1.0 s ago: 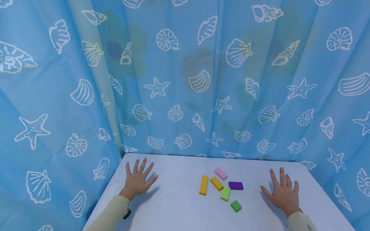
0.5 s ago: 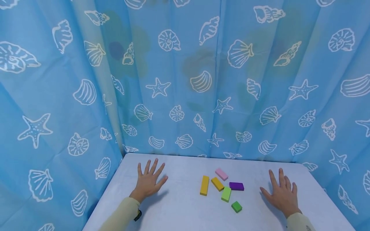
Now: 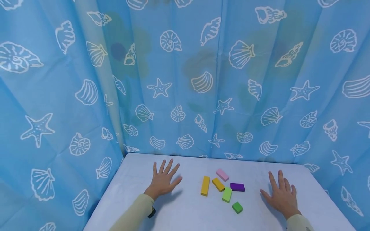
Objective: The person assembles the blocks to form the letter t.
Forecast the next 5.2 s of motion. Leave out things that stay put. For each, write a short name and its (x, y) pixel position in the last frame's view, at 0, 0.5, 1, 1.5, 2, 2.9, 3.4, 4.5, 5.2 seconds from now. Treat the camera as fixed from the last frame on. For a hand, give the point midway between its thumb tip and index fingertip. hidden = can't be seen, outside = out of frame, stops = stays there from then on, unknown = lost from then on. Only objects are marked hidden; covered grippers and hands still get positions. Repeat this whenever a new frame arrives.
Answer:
long yellow block: (205, 186) (205, 186) (205, 186) (207, 186) (200, 186) (193, 188) stops
left hand: (183, 169) (200, 177) (210, 181) (211, 184) (204, 185) (197, 187) stops
right hand: (265, 179) (265, 181) (264, 182) (261, 182) (257, 178) (244, 171) unknown

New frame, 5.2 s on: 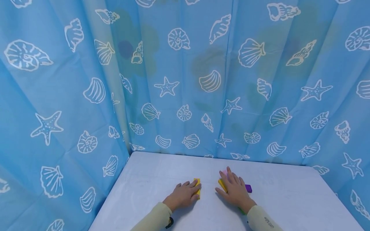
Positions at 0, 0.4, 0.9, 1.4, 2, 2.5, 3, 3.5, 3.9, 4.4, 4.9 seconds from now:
short yellow block: (223, 185) (223, 185) (223, 185) (222, 183) (220, 180) (214, 180) (214, 180) (211, 182) (208, 180) (205, 179) (203, 179)
right hand: (219, 178) (214, 183) (221, 182) (223, 182) (223, 179) (216, 178) (220, 176) (216, 177) (213, 177) (211, 175) (209, 175)

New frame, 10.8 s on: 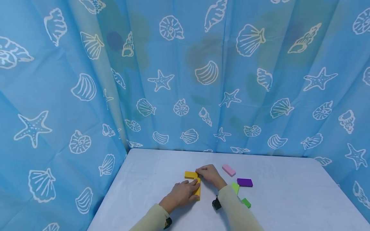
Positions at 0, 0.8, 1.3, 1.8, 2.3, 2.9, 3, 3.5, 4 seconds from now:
right hand: (199, 169) (198, 171) (198, 170) (199, 168) (201, 169) (214, 165) (217, 164) (229, 163) (238, 164)

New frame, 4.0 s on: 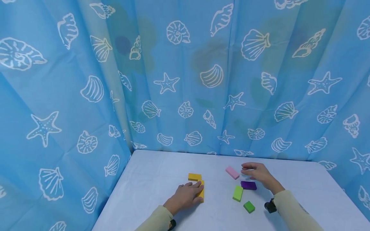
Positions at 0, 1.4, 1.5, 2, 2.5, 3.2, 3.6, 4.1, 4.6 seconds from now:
right hand: (242, 167) (253, 169) (252, 169) (246, 167) (241, 165) (232, 167) (231, 170) (227, 172) (229, 172)

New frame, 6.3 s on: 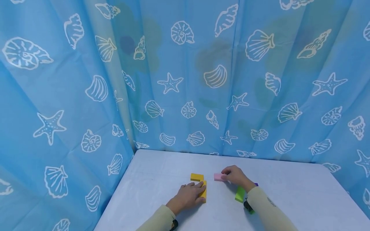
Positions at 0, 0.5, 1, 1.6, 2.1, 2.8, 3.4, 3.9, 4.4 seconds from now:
pink block: (220, 177) (220, 177) (217, 176) (213, 177) (211, 177) stops
right hand: (223, 173) (224, 173) (221, 172) (217, 173) (215, 174) stops

